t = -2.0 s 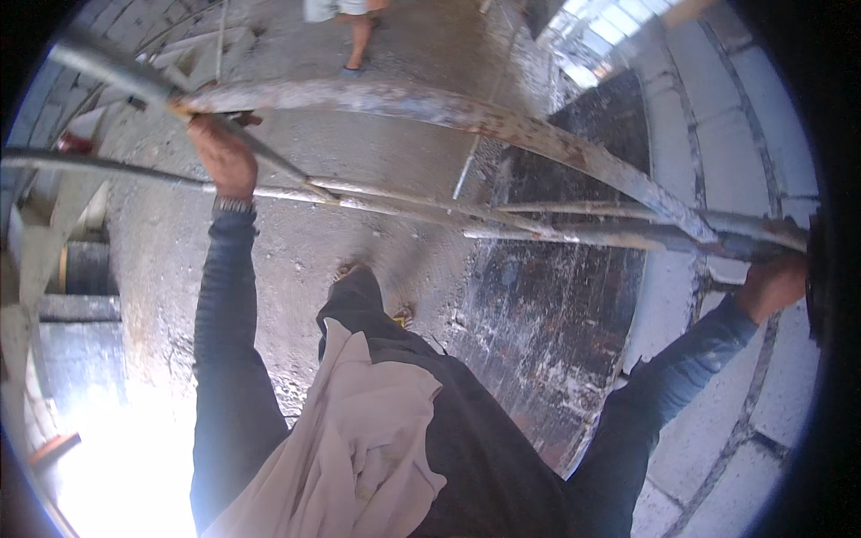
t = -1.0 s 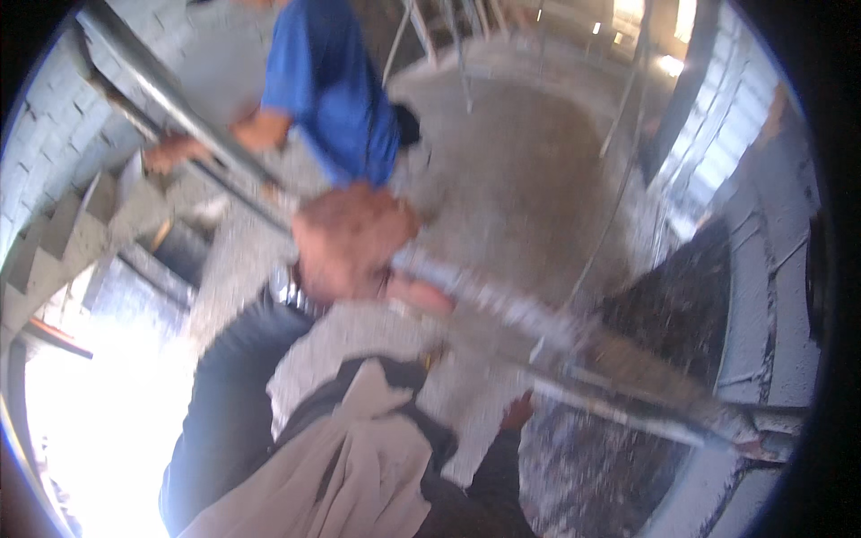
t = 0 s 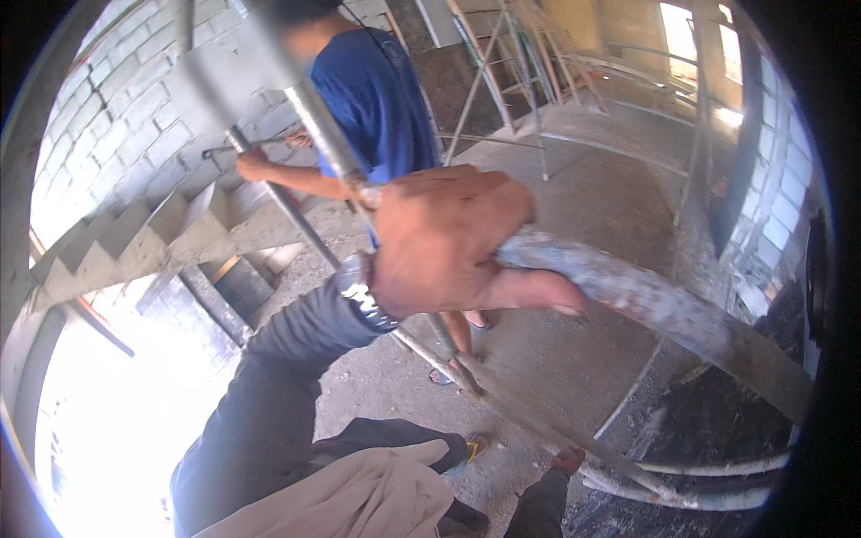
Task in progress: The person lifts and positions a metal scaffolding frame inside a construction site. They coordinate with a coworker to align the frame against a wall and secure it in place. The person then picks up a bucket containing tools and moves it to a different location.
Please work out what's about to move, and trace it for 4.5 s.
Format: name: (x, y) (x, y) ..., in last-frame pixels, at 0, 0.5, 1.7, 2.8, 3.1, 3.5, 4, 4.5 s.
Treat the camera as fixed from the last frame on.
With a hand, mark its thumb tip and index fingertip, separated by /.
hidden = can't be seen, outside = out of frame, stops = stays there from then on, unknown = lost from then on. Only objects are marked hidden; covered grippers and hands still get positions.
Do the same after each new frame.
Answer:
metal scaffolding frame: (430, 282) (441, 269) (387, 267) (401, 273) (400, 273) (399, 285) (401, 285) (427, 245)
left hand: (558, 315)/(493, 233) (551, 314)/(484, 239) (576, 356)/(516, 280) (573, 340)/(508, 280) (575, 340)/(518, 280) (566, 343)/(502, 283) (565, 333)/(513, 273) (612, 338)/(577, 301)
right hand: (567, 446)/(572, 444) (568, 462)/(564, 463) unknown

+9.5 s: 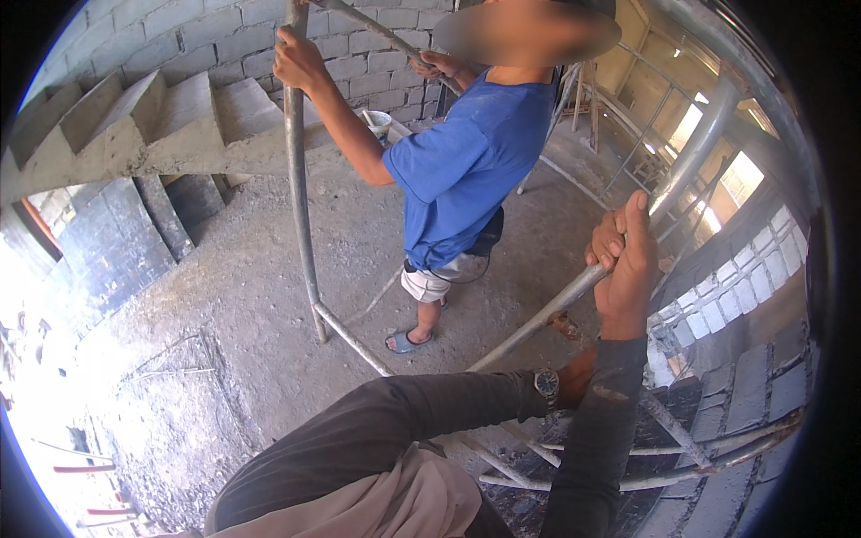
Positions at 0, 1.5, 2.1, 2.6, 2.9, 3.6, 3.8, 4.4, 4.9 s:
metal scaffolding frame: (546, 312) (550, 313) (526, 329) (488, 336) (445, 333) (358, 218) (377, 206) (430, 188) (412, 181)
right hand: (650, 195)/(623, 233) (652, 194)/(631, 233) (660, 200)/(638, 228) (651, 214)/(628, 237) (650, 232)/(630, 252) (672, 311)/(642, 307) (678, 326)/(659, 316) (678, 308)/(648, 310) (682, 341)/(650, 340)

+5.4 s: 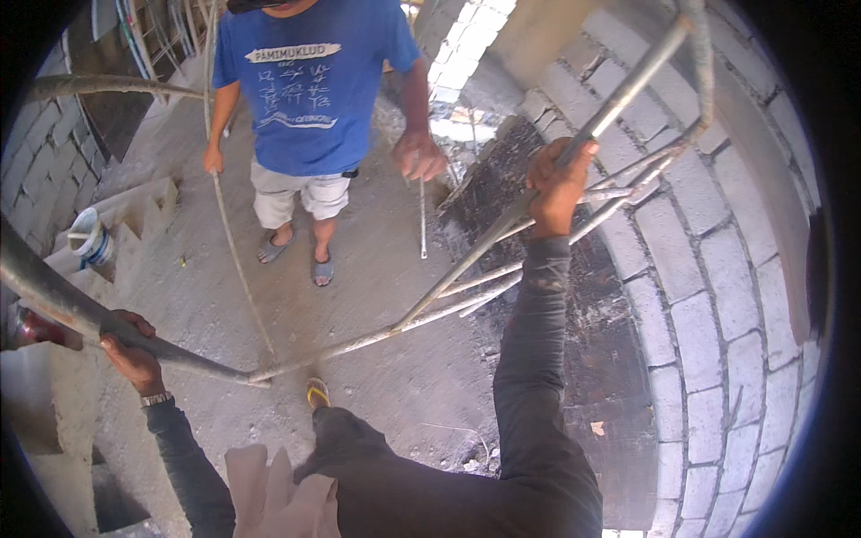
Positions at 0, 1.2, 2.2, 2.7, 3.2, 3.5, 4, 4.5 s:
metal scaffolding frame: (464, 269) (344, 364) (335, 360) (341, 371) (330, 377) (332, 372) (335, 372) (342, 372)
left hand: (103, 337)/(128, 313) (109, 313)/(140, 307) (104, 326)/(138, 306) (109, 306)/(138, 297) stops
right hand: (600, 148)/(553, 154) (581, 124)/(564, 130) (586, 128)/(564, 135) (605, 133)/(553, 142) (615, 141)/(559, 150) stops

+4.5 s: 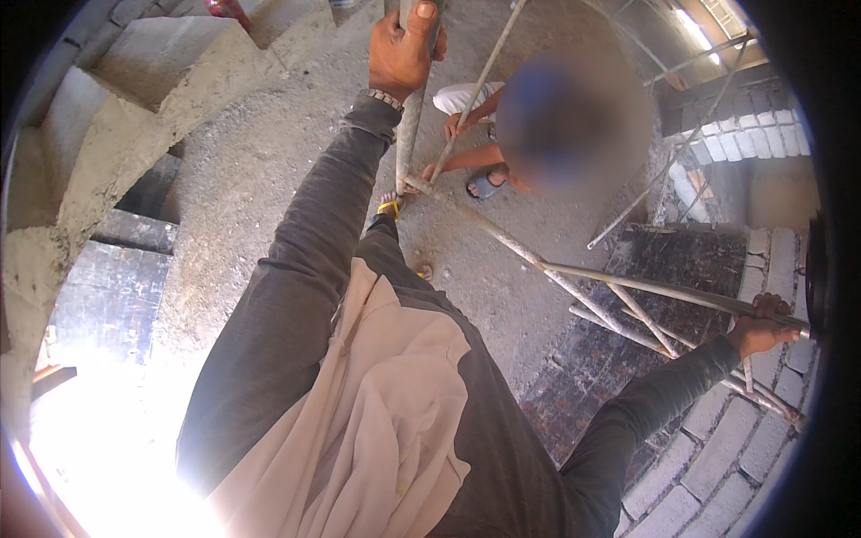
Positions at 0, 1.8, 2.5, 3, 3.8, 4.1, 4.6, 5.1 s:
metal scaffolding frame: (572, 270) (574, 271) (576, 270) (576, 270) (682, 295) (697, 305) (668, 315) (666, 284)
left hand: (422, 4)/(434, 37) (422, 3)/(435, 36) (424, 1)/(436, 37) (423, 3)/(435, 37) (378, 12)/(411, 30) (384, 10)/(413, 29) (376, 12)/(401, 22) (379, 49)/(373, 37)
right hand: (797, 343)/(777, 305) (797, 340)/(776, 303) (797, 339)/(776, 300) (797, 339)/(776, 302) (789, 330)/(771, 298) (788, 329)/(770, 300) (785, 318)/(763, 290) (785, 297)/(761, 271)

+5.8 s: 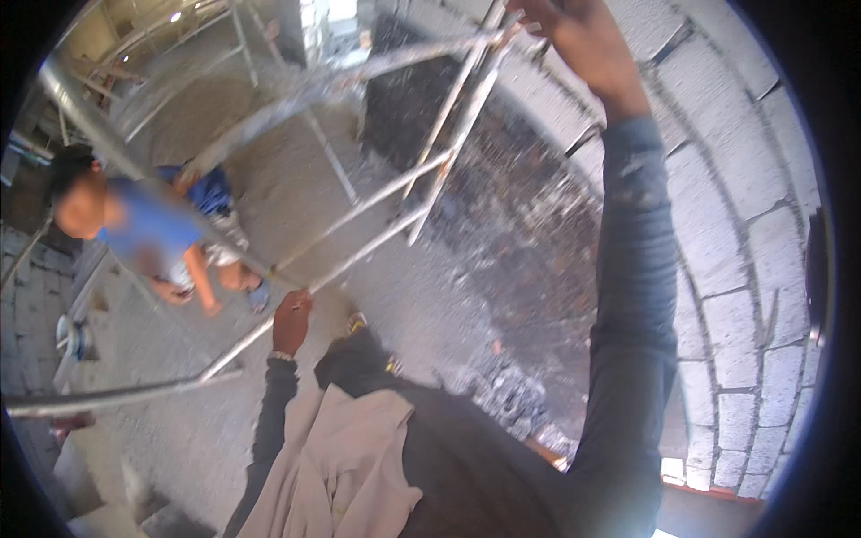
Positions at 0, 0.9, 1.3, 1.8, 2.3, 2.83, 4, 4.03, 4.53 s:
metal scaffolding frame: (249, 249) (288, 166) (282, 175) (268, 180) (278, 157) (267, 247) (231, 245) (237, 237) (224, 225)
thin metal cross brace: (451, 101) (500, 28) (505, 28) (462, 38) (464, 31) (456, 23) (554, 103) (559, 108) (515, 152)
left hand: (308, 302)/(307, 300) (448, 120)/(442, 100) (446, 127)/(443, 108) (443, 108)/(440, 90) (432, 108)/(432, 86) (421, 120)/(424, 104) (353, 231)/(343, 213) (355, 234)/(346, 215) (384, 265)/(379, 247)
right hand: outside outside outside outside outside outside (764, 298)/(746, 302) (760, 309)/(741, 313) (624, 381)/(609, 381)

